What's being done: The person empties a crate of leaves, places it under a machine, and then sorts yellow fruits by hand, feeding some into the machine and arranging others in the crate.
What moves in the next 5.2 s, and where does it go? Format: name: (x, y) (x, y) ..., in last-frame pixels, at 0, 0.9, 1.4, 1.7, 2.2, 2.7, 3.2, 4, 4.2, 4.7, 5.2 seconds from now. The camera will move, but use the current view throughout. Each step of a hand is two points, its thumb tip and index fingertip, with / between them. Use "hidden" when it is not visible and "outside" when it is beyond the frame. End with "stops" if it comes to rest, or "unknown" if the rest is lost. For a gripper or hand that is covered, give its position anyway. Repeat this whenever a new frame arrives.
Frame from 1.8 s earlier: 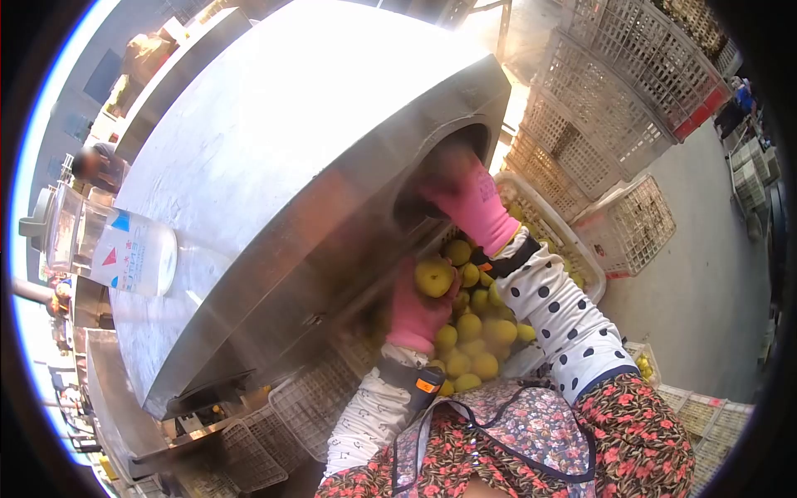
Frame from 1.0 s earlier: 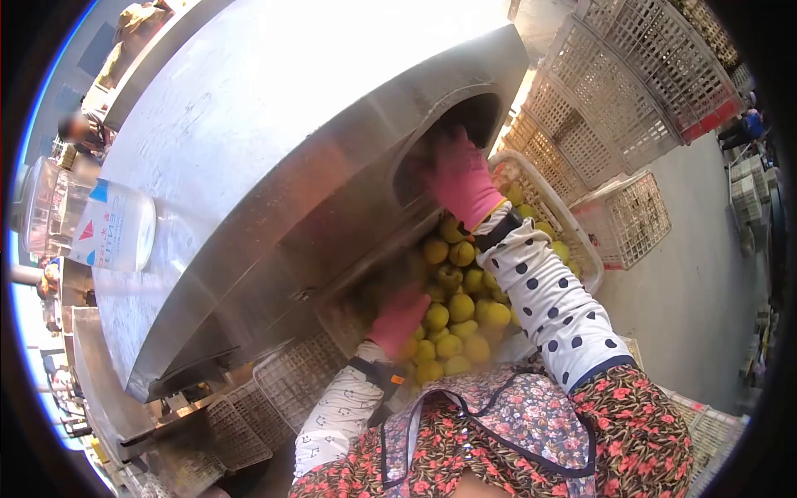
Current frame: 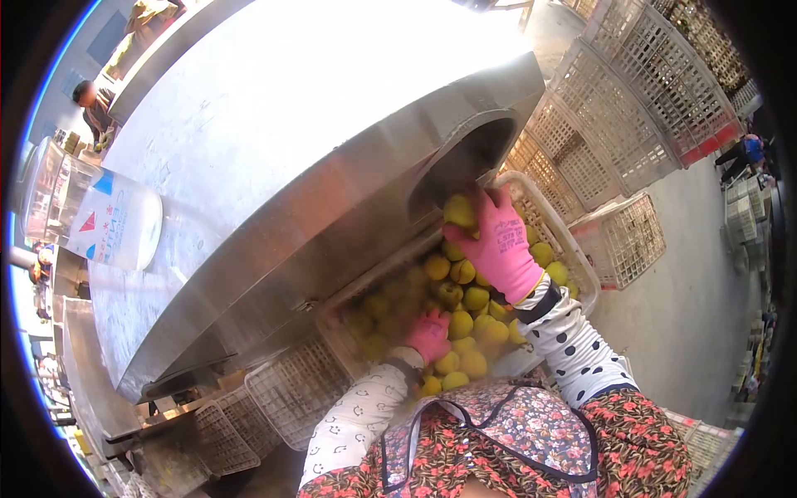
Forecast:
yellow fruit: hidden (454, 318) (464, 300) (469, 287) (449, 308) (268, 394) (406, 284) hidden hidden hidden hidden
yellow fruit: hidden (452, 349) (476, 328) (485, 321) (463, 342) (289, 432) (420, 326) (431, 294) (428, 284) hidden hidden
yellow-green fruit: hidden (486, 275) (495, 279) (515, 282) (496, 299) (450, 192) hidden hidden hidden hidden hidden
left hand: (451, 344)/(445, 317) (449, 313)/(460, 318) (446, 299)/(475, 294) (440, 286)/(489, 280) (415, 311)/(471, 300) (222, 416)/(296, 373) (371, 284)/(430, 285) (426, 289)/(425, 277) (405, 270)/(428, 258) (474, 381)/(464, 351) (482, 380)/(460, 355)
right hand: (447, 227)/(469, 182) (489, 276)/(487, 258) (496, 297)/(487, 266) (511, 302)/(508, 251) (489, 323)/(503, 269) (446, 213)/(458, 170) (422, 179)/(447, 134) (412, 178)/(437, 139) (443, 278)/(431, 202) (428, 201)/(459, 173) (452, 274)/(471, 269)

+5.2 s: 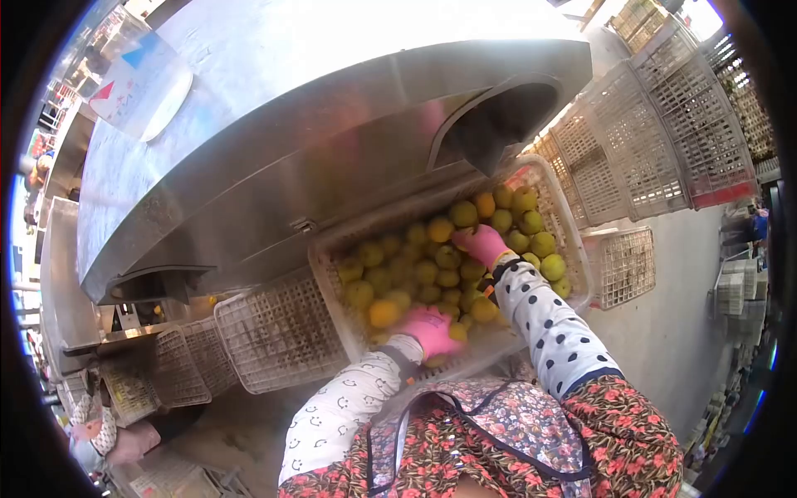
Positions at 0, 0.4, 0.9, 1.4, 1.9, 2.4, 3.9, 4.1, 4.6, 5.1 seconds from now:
yellow-green fruit: (463, 240) (491, 189) hidden hidden hidden hidden hidden hidden hidden hidden
yellow-green fruit: hidden (467, 212) (467, 212) (473, 209) (494, 145) hidden hidden hidden hidden hidden
yellow-green fruit: hidden hidden hidden hidden (441, 265) (434, 232) hidden hidden hidden hidden
yellow fruit: hidden hidden hidden hidden (429, 300) (432, 278) hidden hidden hidden hidden
left hand: (463, 352)/(445, 322) (469, 352)/(454, 320) (465, 353)/(451, 324) (467, 355)/(465, 324) (433, 254)/(458, 264) (404, 212)/(451, 231) (400, 326)/(394, 296) (391, 329)/(389, 307) (396, 341)/(398, 322) (418, 360)/(416, 331)
right hand: (456, 237)/(475, 238) (488, 215)/(499, 156) (489, 141)/(511, 119) (472, 213)/(472, 201) (473, 165)/(502, 134) (460, 222)/(472, 160) (449, 239)/(469, 212) (439, 268)/(455, 249) (473, 169)/(503, 142) (455, 252)/(465, 224)

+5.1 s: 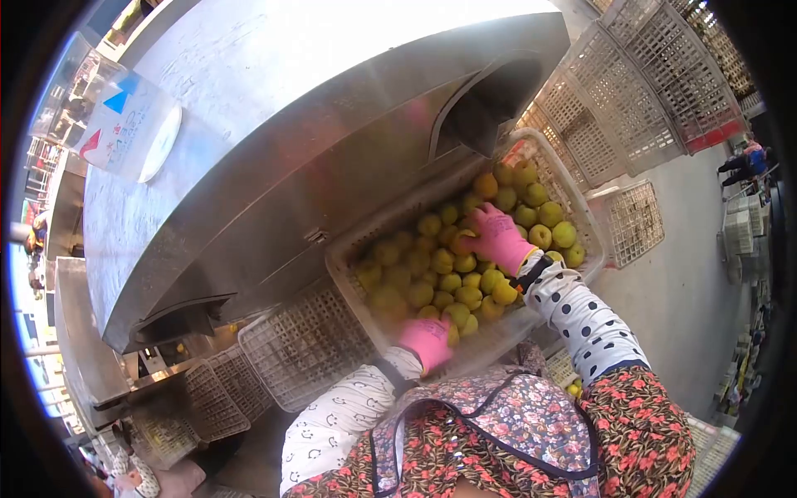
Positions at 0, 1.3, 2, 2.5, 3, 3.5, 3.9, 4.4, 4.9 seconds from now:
yellow-green fruit: (463, 243) (485, 137) hidden hidden hidden hidden hidden hidden hidden
golden yellow fruit: hidden (465, 255) (487, 135) hidden hidden hidden hidden hidden hidden
yellow-green fruit: hidden hidden hidden hidden hidden (464, 274) (456, 217) (496, 211) (491, 129)
yellow-green fruit: hidden hidden hidden hidden hidden (454, 304) (453, 267) (473, 261) (461, 227)
left hand: (450, 348)/(442, 321) (435, 218)/(470, 224) (465, 230)/(467, 233) (468, 328)/(463, 299) (478, 301)/(475, 298) (467, 280)/(464, 272) (446, 224)/(466, 221) (468, 216)/(481, 195) (481, 218)/(462, 199)
right hand: (467, 236)/(471, 207) (476, 157)/(497, 122) (480, 148)/(499, 116) (478, 218)/(490, 189) (530, 232)/(499, 206) (474, 144)/(480, 121) (477, 216)/(480, 159) (489, 235)/(493, 179) (476, 142)/(499, 119)

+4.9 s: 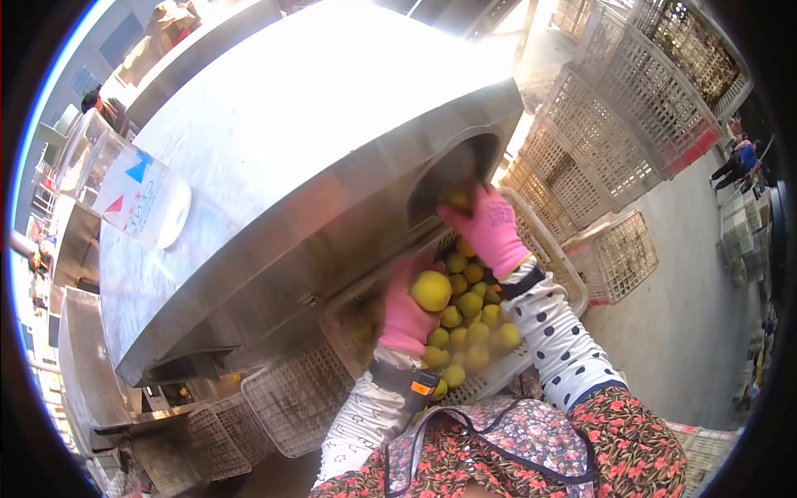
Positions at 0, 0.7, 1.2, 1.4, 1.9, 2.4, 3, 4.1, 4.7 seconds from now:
yellow-green fruit: (431, 290) (448, 199) hidden hidden hidden hidden hidden hidden hidden
yellow fruit: hidden hidden (496, 306) (503, 309) (453, 199) hidden hidden hidden hidden
yellow-green fruit: hidden hidden hidden hidden hidden (496, 288) (474, 204) hidden hidden
orange-yellow fruit: hidden hidden hidden hidden hidden hidden hidden (404, 325) (397, 295)
yellow-green fruit: hidden hidden hidden hidden hidden hidden hidden (422, 324) (425, 290)
yellow fruit with dark spots: hidden hidden hidden hidden hidden hidden hidden (413, 352) (416, 326)
left hand: (448, 282)/(432, 266) (451, 293)/(455, 282) (487, 367)/(468, 335) (488, 363)/(471, 326) (516, 342)/(490, 325) (473, 331)/(478, 313) (473, 371)/(481, 348) (385, 319)/(417, 319) (379, 295)/(417, 287)
right hand: (443, 214)/(464, 189) (445, 214)/(457, 182) (468, 252)/(470, 228) (518, 315)/(502, 299) (452, 220)/(464, 185) (502, 292)/(505, 277) (465, 220)/(480, 183) (470, 317)/(470, 292) (429, 203)/(452, 173)

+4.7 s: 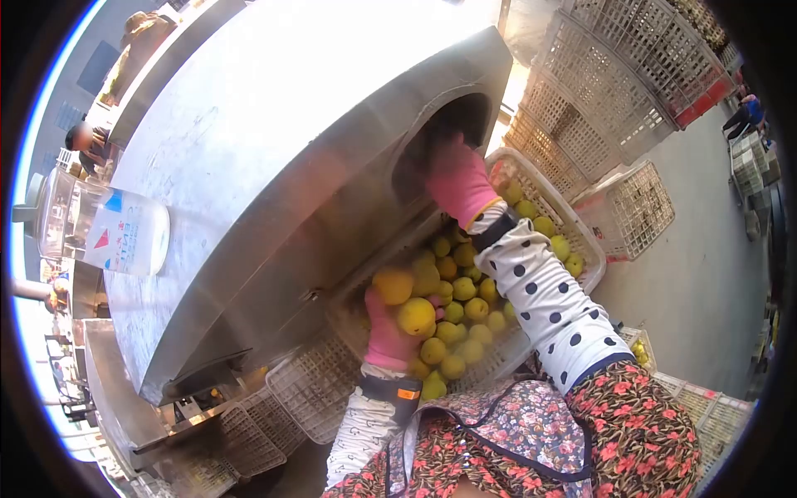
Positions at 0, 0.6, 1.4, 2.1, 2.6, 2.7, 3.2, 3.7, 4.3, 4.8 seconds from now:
orange-yellow fruit: (392, 285) (399, 264) (419, 246) hidden hidden hidden hidden hidden hidden hidden
yellow-green fruit: (422, 276) (449, 188) hidden hidden hidden hidden hidden hidden hidden hidden
yellow fruit with dark spots: (416, 316) (419, 300) (428, 294) (418, 263) (448, 187) (434, 171) hidden hidden hidden hidden
left hand: (372, 289)/(414, 273) (365, 268)/(415, 246) (416, 256)/(432, 241) (419, 256)/(416, 237) (403, 245)/(419, 223) (399, 262)/(415, 245) (379, 315)/(374, 304) (412, 329)/(398, 299) (418, 318)/(406, 295) (426, 315)/(407, 294)
right hand: (417, 179)/(440, 142) (435, 204)/(459, 170) (427, 270)/(417, 218) (417, 171)/(434, 138) (429, 205)/(445, 159) (431, 186)/(449, 144) (423, 246)/(431, 215) (428, 277)/(426, 240) (409, 151)/(438, 123) (440, 309)/(440, 283)

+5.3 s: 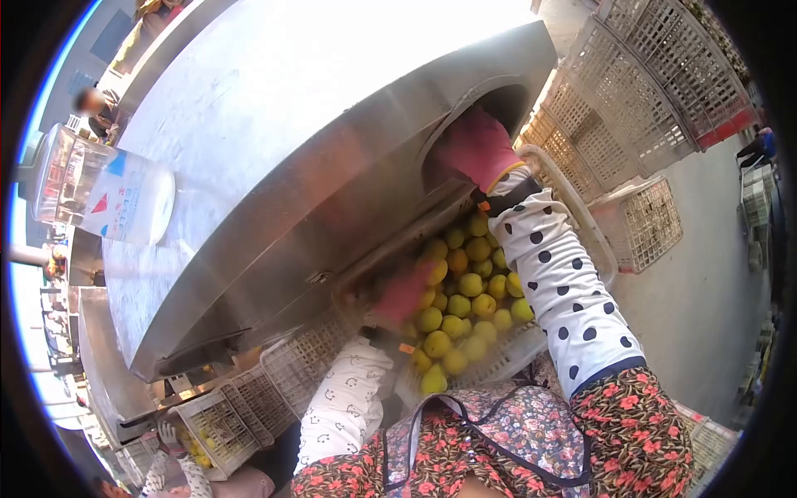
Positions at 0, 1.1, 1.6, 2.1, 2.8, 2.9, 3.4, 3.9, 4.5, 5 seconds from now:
blemished yellow fruit: hidden (423, 276) (441, 242) (466, 161) hidden hidden hidden hidden hidden hidden
yellow-green fruit: hidden hidden hidden hidden hidden hidden (412, 303) (357, 349) (347, 354) (354, 348)
yellow fruit: hidden hidden hidden hidden hidden hidden hidden (383, 375) (375, 359) (382, 354)
left hand: (430, 269)/(427, 263) (438, 277)/(420, 252) (431, 257)/(426, 227) (405, 257)/(408, 246) (433, 317)/(428, 297) (432, 320)/(428, 301) (424, 324)/(427, 310) (337, 350)/(380, 339) (325, 364)/(369, 333) (333, 361)/(375, 328)
right hand: (436, 150)/(455, 119) (441, 158)/(463, 128) (441, 272)/(445, 207) (454, 173)/(478, 129) (425, 327)/(415, 306) (426, 325)/(415, 302) (425, 279)/(420, 273) (423, 338)/(414, 319) (406, 335)/(400, 314) (447, 341)/(436, 323)

